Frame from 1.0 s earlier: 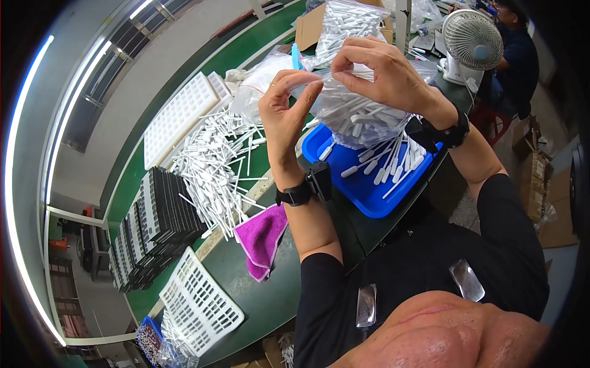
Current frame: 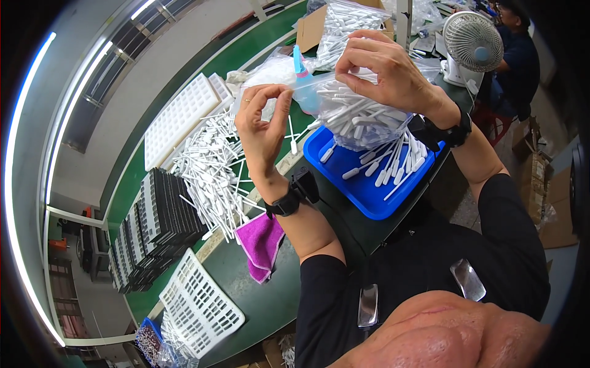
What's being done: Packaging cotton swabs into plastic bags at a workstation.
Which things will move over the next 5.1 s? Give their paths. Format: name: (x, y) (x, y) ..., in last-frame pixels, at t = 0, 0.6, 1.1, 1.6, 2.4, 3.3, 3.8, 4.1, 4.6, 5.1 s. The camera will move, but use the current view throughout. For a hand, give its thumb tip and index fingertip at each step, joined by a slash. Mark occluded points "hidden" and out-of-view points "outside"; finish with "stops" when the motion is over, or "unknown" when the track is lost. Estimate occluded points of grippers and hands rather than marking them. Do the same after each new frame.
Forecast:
clear zip bag of white swabs: (361, 112) (369, 106) (385, 92) (373, 100) (315, 54) (282, 20) (301, 30) (301, 31) (282, 30) (280, 38)
left hand: (282, 96)/(278, 88) (307, 80)/(302, 76) (299, 79)/(296, 79) (309, 75)/(300, 81) (212, 102)/(219, 104) (221, 103)/(228, 106) (248, 93)/(251, 98) (251, 94)/(255, 100) (259, 94)/(261, 100) (263, 101)/(266, 107)
right hand: (344, 74)/(350, 72) (358, 68)/(361, 64) (427, 66)/(433, 64) (387, 56)/(392, 44) outside outside outside (317, 5)/(315, 4) outside (297, 21)/(291, 16)

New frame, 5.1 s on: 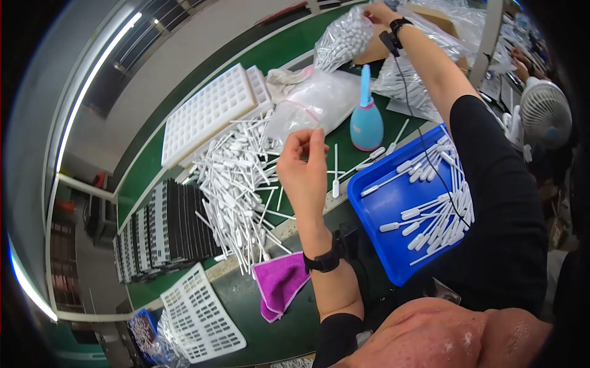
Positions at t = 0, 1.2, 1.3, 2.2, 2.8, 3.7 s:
clear zip bag of white swabs: (343, 40) (359, 44) stops
clear zip bag of white swabs: (410, 75) (425, 64) (418, 63) (395, 13) (309, 39) (413, 66)
left hand: (317, 132)/(318, 138) (320, 130)/(321, 137) (315, 132)/(317, 139) (331, 126)/(330, 131) (340, 136)/(334, 142) (426, 145)/(415, 146)
right hand: (363, 21)/(356, 14) (433, 23)/(435, 23) (426, 21)/(429, 20) outside (337, 12)/(336, 16) (552, 207)/(548, 194)

